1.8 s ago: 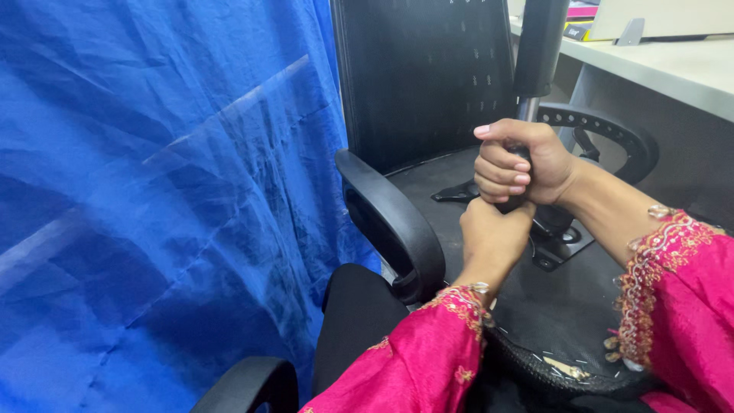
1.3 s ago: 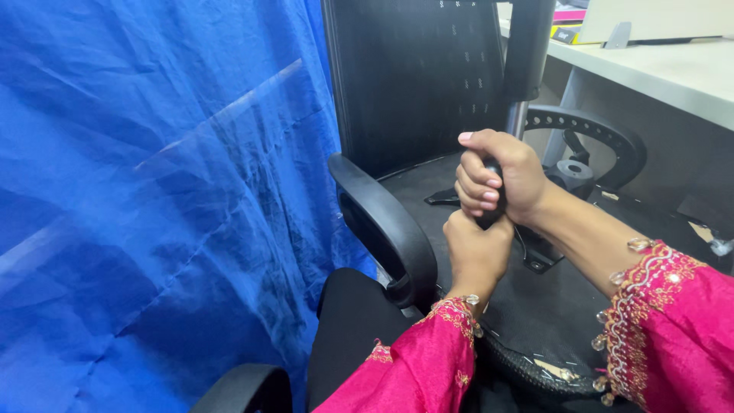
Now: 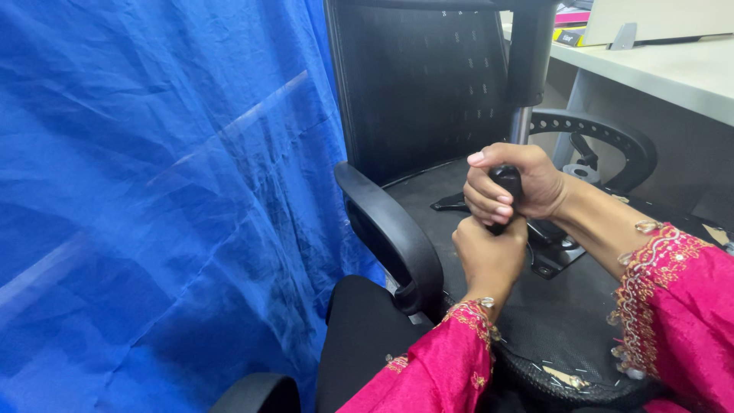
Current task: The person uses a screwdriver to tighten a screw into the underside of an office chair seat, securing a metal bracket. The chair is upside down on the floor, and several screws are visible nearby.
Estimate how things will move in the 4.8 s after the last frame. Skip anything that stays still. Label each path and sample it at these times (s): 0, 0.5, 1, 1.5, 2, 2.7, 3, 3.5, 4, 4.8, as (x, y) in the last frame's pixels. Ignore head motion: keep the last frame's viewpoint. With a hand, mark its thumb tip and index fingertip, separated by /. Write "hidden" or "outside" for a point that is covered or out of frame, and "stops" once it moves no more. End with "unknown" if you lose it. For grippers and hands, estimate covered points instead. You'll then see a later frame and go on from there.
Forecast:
black-handled screwdriver: (500, 220) (490, 218) (511, 219) (499, 212) (497, 220) (492, 213) (495, 220) (500, 221) (507, 225) (524, 225)
left hand: (517, 212)/(508, 224) (514, 236)/(500, 235) (521, 263)/(503, 252) (513, 249)/(497, 239) (513, 219)/(501, 231) (516, 215)/(504, 226) (525, 234)/(515, 234) (523, 230)/(513, 232) (525, 254)/(519, 243) (537, 264)/(522, 261)
right hand: (477, 160)/(514, 198) (466, 156)/(505, 190) (526, 148)/(517, 191) (487, 155)/(492, 194) (475, 150)/(507, 187) (461, 144)/(484, 180) (467, 158)/(512, 194) (482, 148)/(506, 188) (525, 144)/(516, 190) (519, 145)/(543, 194)

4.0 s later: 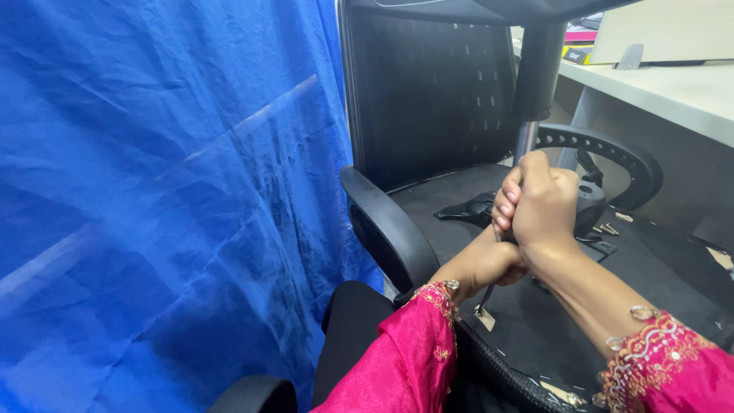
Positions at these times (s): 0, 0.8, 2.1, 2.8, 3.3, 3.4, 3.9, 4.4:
black-handled screwdriver: (508, 233) (526, 233) (514, 229) (520, 226) (508, 228) (505, 228) (513, 224) (512, 218)
left hand: (526, 262)/(520, 251) (537, 273)/(523, 270) (534, 254)/(518, 258) (544, 251)/(538, 233) (508, 251)/(497, 234) (506, 255)/(498, 240) stops
right hand: (528, 153)/(518, 198) (522, 154)/(545, 203) (521, 164)/(517, 199) (538, 229)/(518, 193) (500, 232)/(515, 212) (491, 230)/(513, 206) (505, 236)/(506, 202) (496, 228)/(519, 197)

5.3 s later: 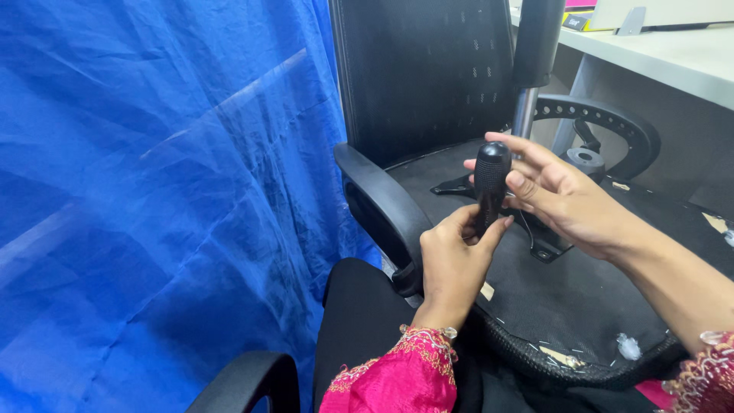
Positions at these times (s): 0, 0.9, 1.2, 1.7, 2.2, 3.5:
black-handled screwdriver: (490, 195) (497, 194) (497, 193) (503, 195) (497, 195) (506, 192)
left hand: (508, 219)/(491, 209) (499, 219)/(489, 205) (514, 233)/(489, 193) (498, 229)/(487, 208) (505, 226)/(482, 214) (510, 241)/(507, 210)
right hand: (506, 173)/(485, 138) (516, 181)/(496, 148) (508, 185)/(511, 152) (508, 209)/(496, 169) (500, 213)/(483, 186) (497, 209)/(512, 185)

